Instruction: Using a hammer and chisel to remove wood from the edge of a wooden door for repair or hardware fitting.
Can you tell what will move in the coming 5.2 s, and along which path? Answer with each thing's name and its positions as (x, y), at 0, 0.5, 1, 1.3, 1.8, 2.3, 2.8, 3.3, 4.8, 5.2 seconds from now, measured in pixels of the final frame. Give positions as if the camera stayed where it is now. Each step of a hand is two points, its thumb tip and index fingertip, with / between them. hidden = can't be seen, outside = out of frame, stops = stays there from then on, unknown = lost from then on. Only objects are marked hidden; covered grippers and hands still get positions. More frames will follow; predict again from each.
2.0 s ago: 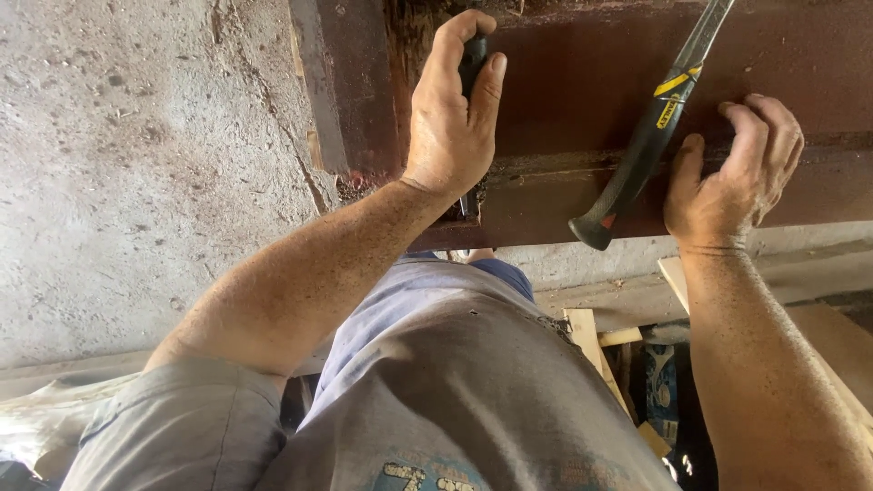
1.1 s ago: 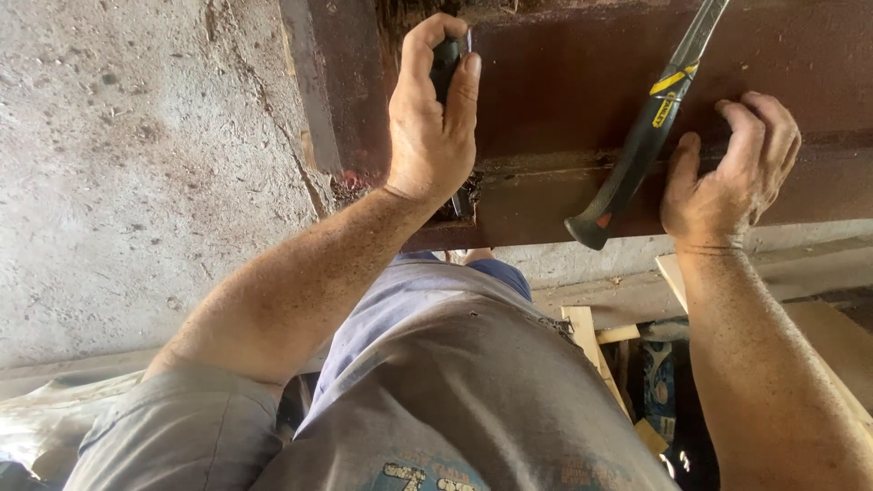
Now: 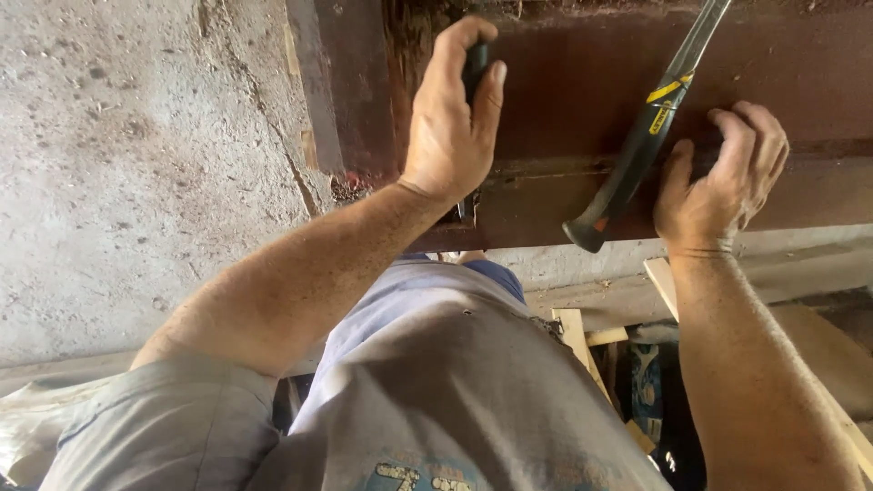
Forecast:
black-handled chisel: (472, 85) (460, 87) (473, 91) (444, 116) (382, 79) (397, 100) (395, 103) (362, 187) (687, 246) (683, 245)
left hand: (495, 69)/(488, 32) (480, 70)/(476, 38) (495, 76)/(494, 40) (468, 54)/(464, 39) (410, 56)/(406, 31) (429, 88)/(419, 68) (440, 99)/(420, 65) (390, 185)/(411, 176) (608, 299)/(579, 233) (618, 215)/(643, 138)
right hand: (686, 142)/(713, 117) (688, 135)/(710, 116) (683, 144)/(711, 119) (684, 141)/(710, 117) (677, 143)/(699, 117) (675, 142)/(699, 113) (683, 134)/(706, 116) (686, 148)/(718, 122) (666, 260)/(665, 250) (656, 263)/(661, 256)

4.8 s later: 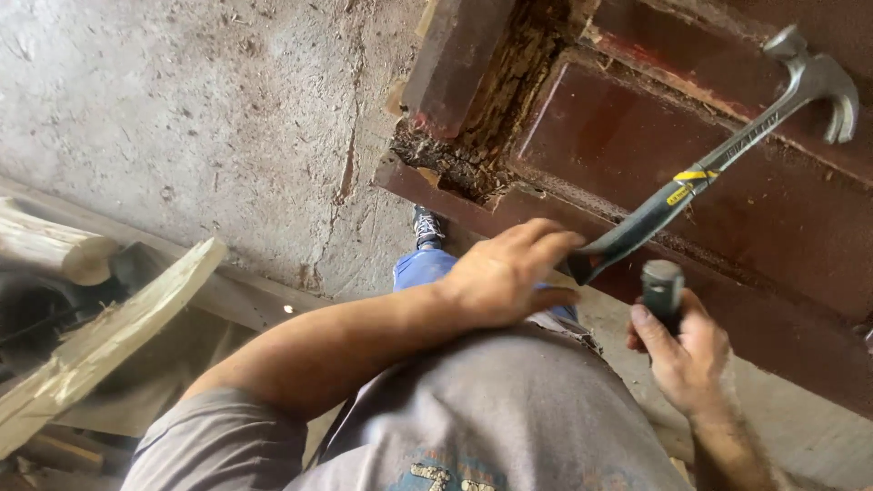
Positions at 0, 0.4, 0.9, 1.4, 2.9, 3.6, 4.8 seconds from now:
claw hammer with black and yellow grip: (701, 173) (701, 171) (507, 171) (296, 225) (300, 227) (291, 238) (296, 300)
black-handled chisel: (660, 307) (657, 300) (694, 304) (481, 202) (473, 150) (448, 158) (418, 187)
left hand: (579, 299)/(579, 239) (616, 247)/(662, 188) (469, 281)/(473, 221) (293, 299)/(278, 295) (294, 299)/(267, 293) (282, 308)/(268, 299) (229, 357)/(241, 308)
right hand: (638, 307)/(640, 308) (629, 303)/(634, 309) (680, 308)/(668, 282) (452, 209)/(457, 192) (452, 155)/(450, 149) (423, 163)/(430, 160) (408, 197)/(408, 184)

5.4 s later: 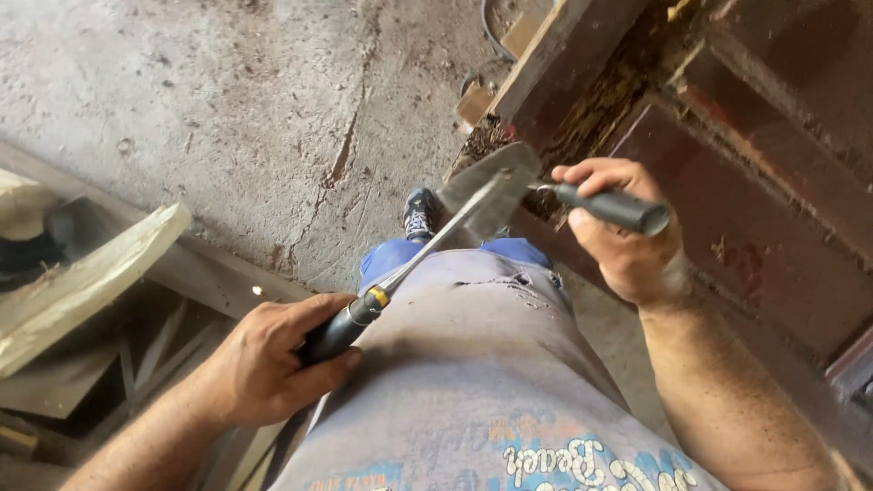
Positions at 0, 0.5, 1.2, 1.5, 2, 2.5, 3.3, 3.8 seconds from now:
claw hammer with black and yellow grip: (386, 288) (426, 347) (393, 384) (380, 382) (438, 380) (471, 351) (388, 333) (357, 320)
black-handled chisel: (595, 203) (590, 221) (567, 235) (559, 234) (528, 237) (558, 238) (588, 206) (519, 218)
left hand: (356, 361)/(363, 314) (435, 418)/(422, 374) (388, 458)/(385, 410) (377, 457)/(373, 418) (408, 442)/(406, 400) (426, 404)/(428, 366) (373, 406)/(372, 354) (344, 393)/(338, 355)
right hand: (571, 213)/(583, 195) (584, 235)/(583, 225) (554, 248)/(548, 231) (545, 244)/(543, 231) (543, 245)/(530, 235) (527, 248)/(534, 243) (567, 219)/(562, 203) (506, 247)/(528, 197)

